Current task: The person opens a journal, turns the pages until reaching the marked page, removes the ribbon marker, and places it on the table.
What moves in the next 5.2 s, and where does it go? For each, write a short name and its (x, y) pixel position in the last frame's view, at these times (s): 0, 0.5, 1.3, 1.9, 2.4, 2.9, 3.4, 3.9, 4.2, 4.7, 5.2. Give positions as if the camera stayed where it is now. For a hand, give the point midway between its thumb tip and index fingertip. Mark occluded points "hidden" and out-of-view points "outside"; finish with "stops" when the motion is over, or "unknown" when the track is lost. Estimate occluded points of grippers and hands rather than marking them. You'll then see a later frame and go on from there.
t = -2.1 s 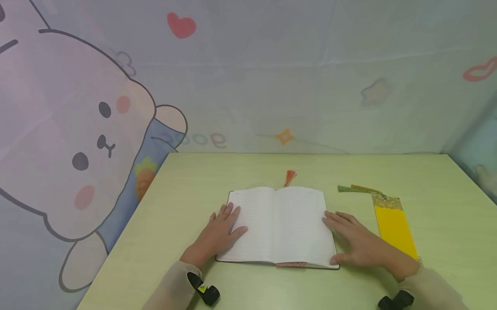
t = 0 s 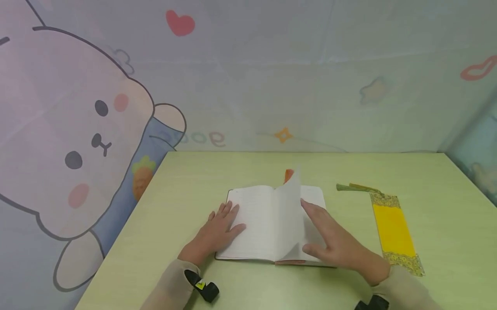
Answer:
right hand: (297, 219) (283, 229) (262, 242) (248, 242) (246, 241) (256, 240) (273, 238) (296, 231) (310, 231) (319, 235) (313, 232)

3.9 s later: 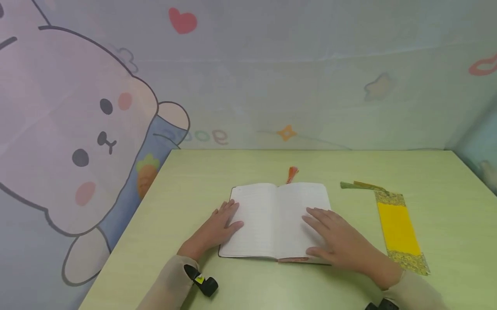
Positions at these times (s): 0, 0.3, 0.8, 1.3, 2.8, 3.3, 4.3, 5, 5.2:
right hand: (299, 229) (313, 229) (323, 234) (316, 230) (298, 214) (275, 225) (253, 246) (249, 246) unknown

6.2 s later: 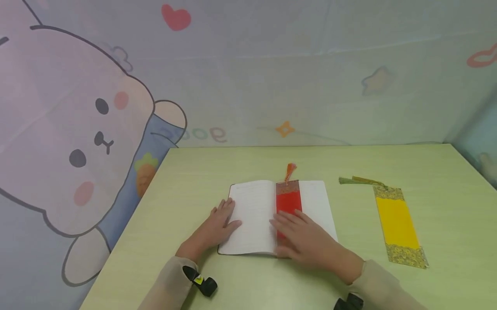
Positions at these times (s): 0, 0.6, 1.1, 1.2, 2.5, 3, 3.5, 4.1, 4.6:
red bookmark with orange tassel: (290, 215) (290, 215) (290, 215) (290, 215) (288, 219) (289, 217) (302, 212) (321, 210) (336, 208)
right hand: (270, 231) (288, 218) (304, 205) (306, 205) (293, 212) (292, 210) (305, 205) (323, 202) (336, 201)

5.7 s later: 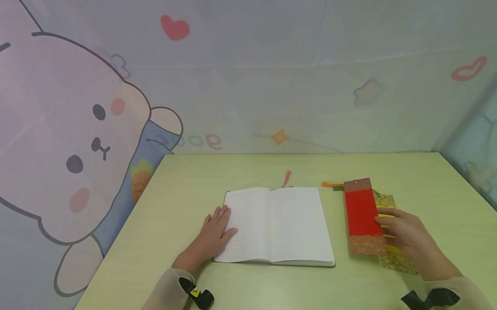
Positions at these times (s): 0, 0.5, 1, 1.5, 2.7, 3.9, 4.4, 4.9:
red bookmark with orange tassel: hidden (377, 221) (384, 226) (387, 230) (387, 223) stops

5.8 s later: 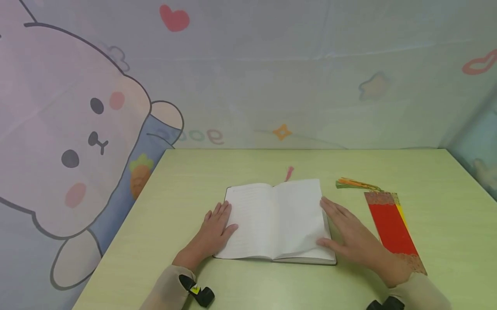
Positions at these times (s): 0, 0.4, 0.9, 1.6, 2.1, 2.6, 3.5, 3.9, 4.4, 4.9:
right hand: (312, 217) (307, 216) (296, 223) (277, 235) (267, 241) (259, 248) (256, 262) (260, 258) (286, 239) (312, 230)

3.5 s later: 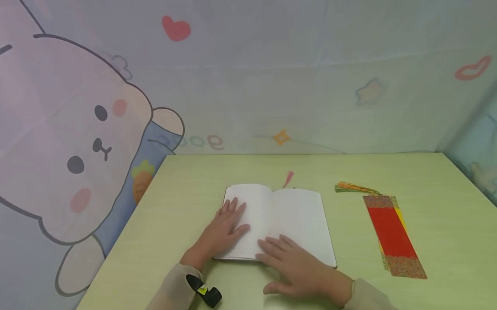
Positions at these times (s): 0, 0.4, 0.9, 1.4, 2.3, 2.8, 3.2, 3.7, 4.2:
right hand: (258, 265) (262, 261) (287, 243) (312, 233) (304, 217) (285, 222) (267, 238) (260, 256) (266, 250)

